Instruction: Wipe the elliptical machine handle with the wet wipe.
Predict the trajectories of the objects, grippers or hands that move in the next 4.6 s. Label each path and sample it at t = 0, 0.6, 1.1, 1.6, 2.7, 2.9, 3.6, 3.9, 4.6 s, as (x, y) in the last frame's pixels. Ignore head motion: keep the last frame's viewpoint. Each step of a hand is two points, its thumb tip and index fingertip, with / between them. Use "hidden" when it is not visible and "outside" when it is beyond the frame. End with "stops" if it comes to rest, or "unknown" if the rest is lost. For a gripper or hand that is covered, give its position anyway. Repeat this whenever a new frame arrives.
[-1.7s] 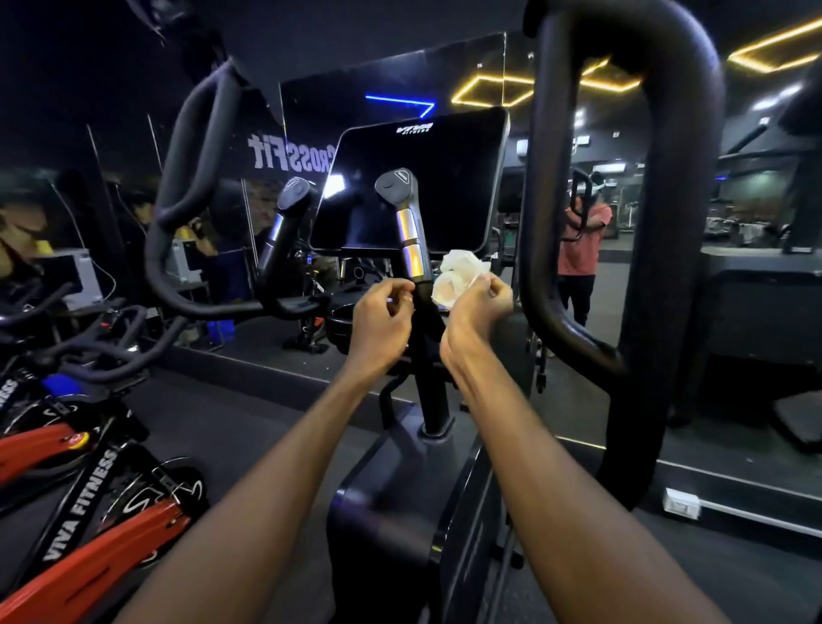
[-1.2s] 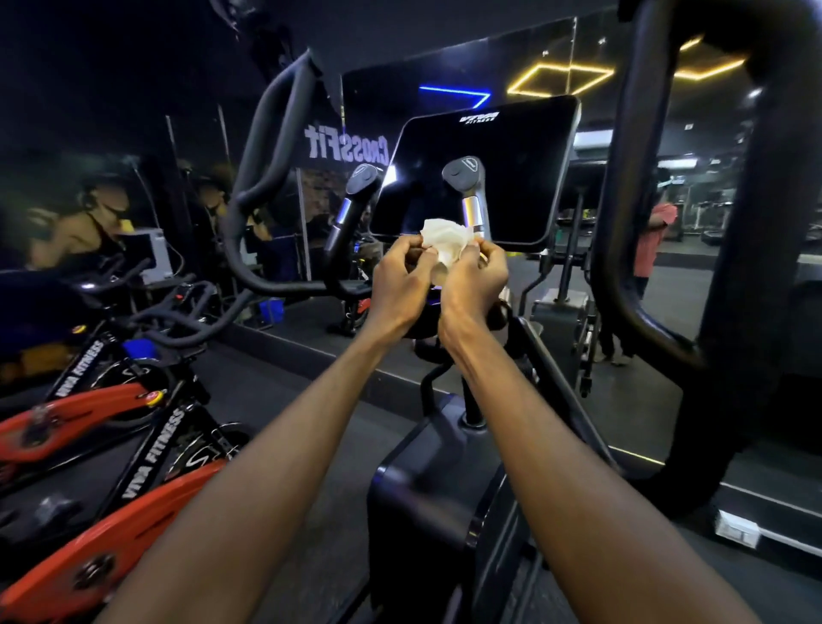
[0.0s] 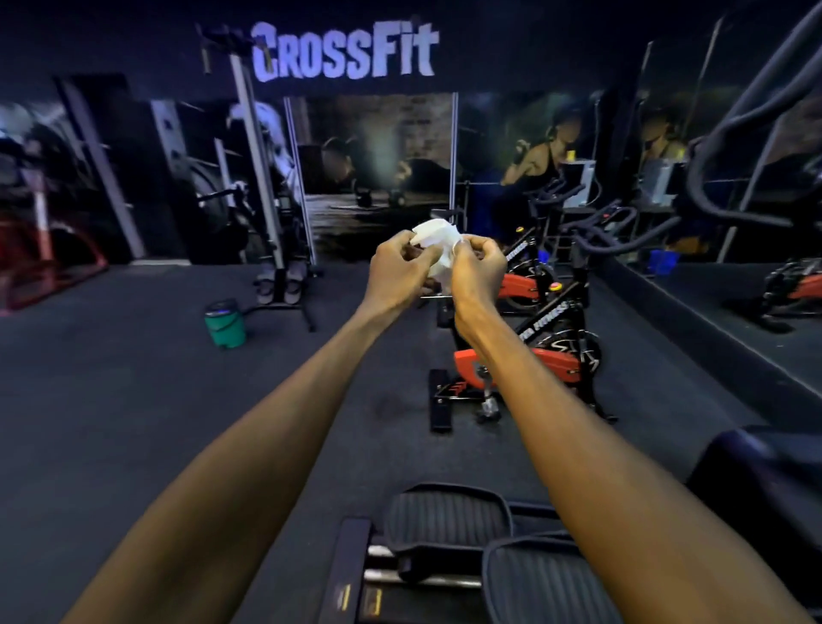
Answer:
white wet wipe: (437, 242) (205, 318) (197, 285) (244, 252) (427, 224) (462, 220) (585, 198) (655, 177) (748, 110)
left hand: (426, 249)/(422, 259) (189, 296)/(198, 286) (177, 252)/(185, 265) (235, 223)/(242, 227) (426, 210)/(430, 204) (464, 206)/(468, 201) (597, 181)/(588, 187) (656, 157)/(657, 157) (728, 108)/(738, 100)
right hand: (450, 250)/(447, 243) (199, 291)/(202, 297) (199, 251)/(206, 261) (242, 232)/(257, 228) (442, 213)/(441, 215) (475, 212)/(474, 213) (589, 179)/(594, 187) (652, 171)/(667, 172) (734, 123)/(758, 112)

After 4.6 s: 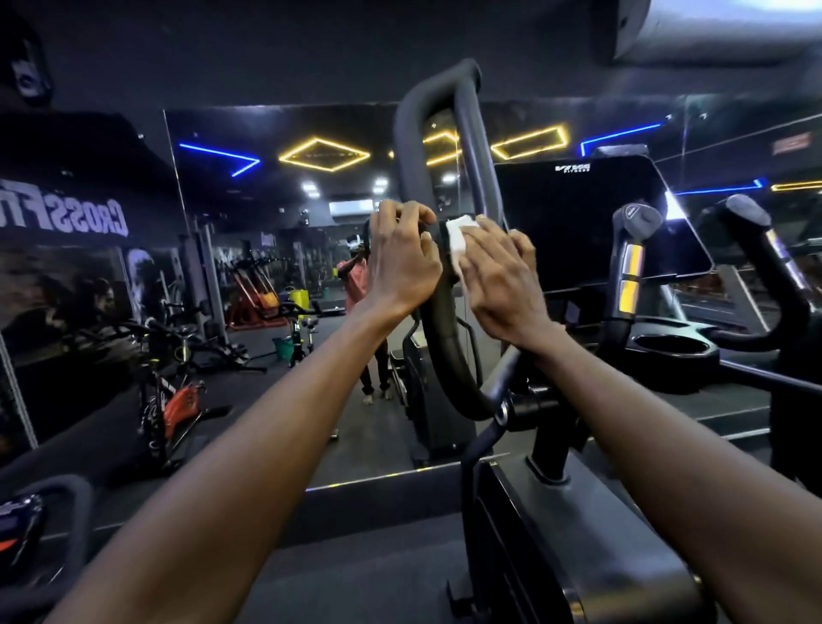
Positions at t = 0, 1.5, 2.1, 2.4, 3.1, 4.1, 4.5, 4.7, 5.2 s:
white wet wipe: (459, 238) (473, 214) (478, 161) (475, 135) (468, 101) (466, 86) (464, 88) (462, 86) (420, 74)
left hand: (419, 236)/(429, 222) (424, 171)/(432, 168) (422, 162)/(428, 129) (431, 154)/(421, 85) (429, 117)/(424, 80) (421, 120)/(420, 85) (417, 120)/(420, 85) (417, 119)/(420, 84) (418, 99)/(413, 84)
right hand: (465, 259)/(461, 241) (476, 241)/(480, 211) (469, 181)/(496, 166) (461, 159)/(490, 149) (453, 123)/(481, 117) (479, 60)/(461, 91) (474, 66)/(458, 95) (480, 64)/(476, 76) (430, 63)/(436, 88)

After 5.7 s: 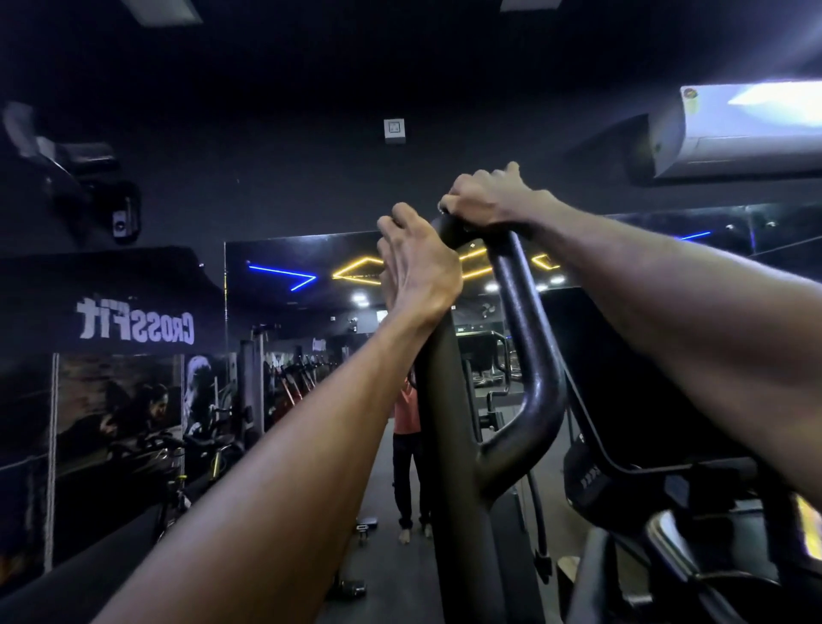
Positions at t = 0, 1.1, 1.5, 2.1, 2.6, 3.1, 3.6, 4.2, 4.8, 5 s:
white wet wipe: (444, 206) (402, 247) (401, 256) (405, 290) (395, 343) (435, 394) (503, 415) (418, 458) (424, 485) (441, 469)
left hand: (423, 249)/(419, 219) (383, 264)/(372, 245) (367, 295)/(362, 272) (356, 292)/(362, 278) (370, 314)/(373, 310) (401, 322)/(422, 319) (414, 305)/(420, 332) (407, 327)/(435, 355) (416, 349)/(431, 373) (418, 349)/(429, 379)
right hand: (448, 201)/(459, 214) (410, 237)/(410, 246) (408, 253)/(400, 246) (413, 309)/(395, 284) (416, 376)/(395, 337) (448, 452)/(433, 384) (522, 444)/(501, 410) (459, 501)/(428, 429) (445, 559)/(440, 465) (452, 524)/(467, 441)

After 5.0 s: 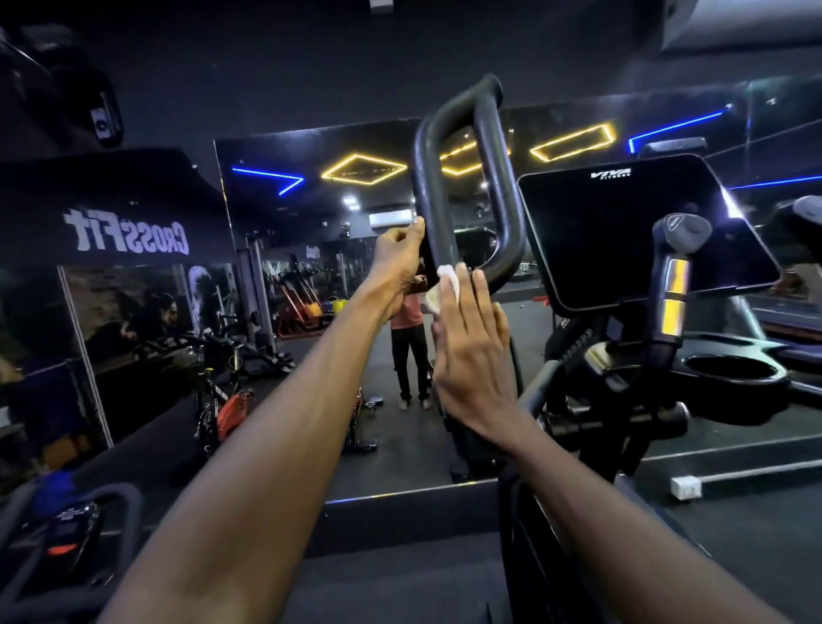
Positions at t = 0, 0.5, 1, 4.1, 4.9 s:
white wet wipe: (441, 288) (465, 337) (485, 387) hidden hidden
left hand: (422, 216)/(430, 239) (440, 253)/(433, 245) (439, 281)/(441, 281) (536, 381)/(541, 384) (531, 378)/(545, 381)
right hand: (448, 318)/(457, 272) (466, 360)/(471, 340) (480, 395)/(473, 396) unknown

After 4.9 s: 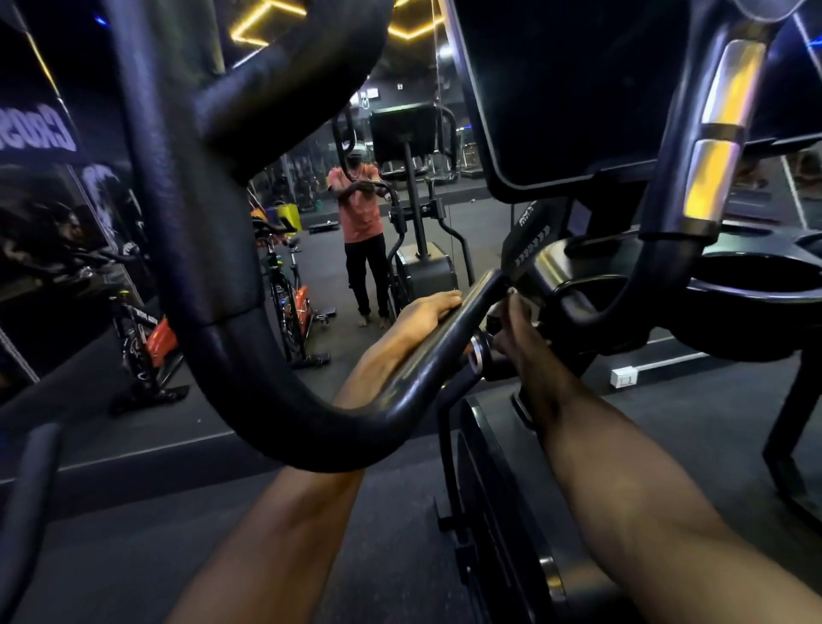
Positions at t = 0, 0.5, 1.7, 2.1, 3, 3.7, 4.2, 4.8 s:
white wet wipe: hidden (471, 279) (223, 264) (82, 148) outside outside outside outside
left hand: (455, 299)/(474, 304) (455, 311)/(468, 319) (137, 280)/(249, 283) (31, 230)/(102, 244) (141, 34)/(134, 49) outside outside outside

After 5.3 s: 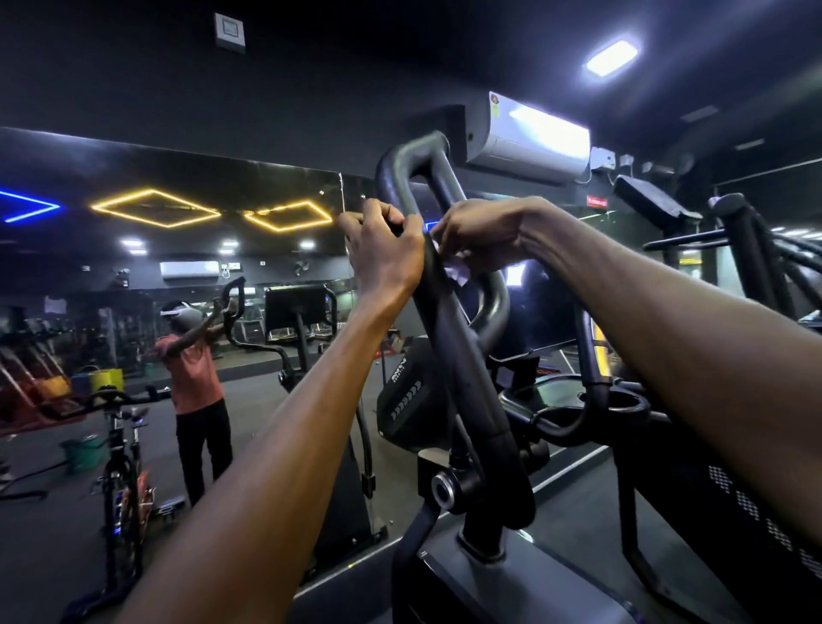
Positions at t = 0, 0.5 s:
white wet wipe: (453, 266) (450, 221)
right hand: (455, 268)/(443, 269) (471, 206)/(463, 220)

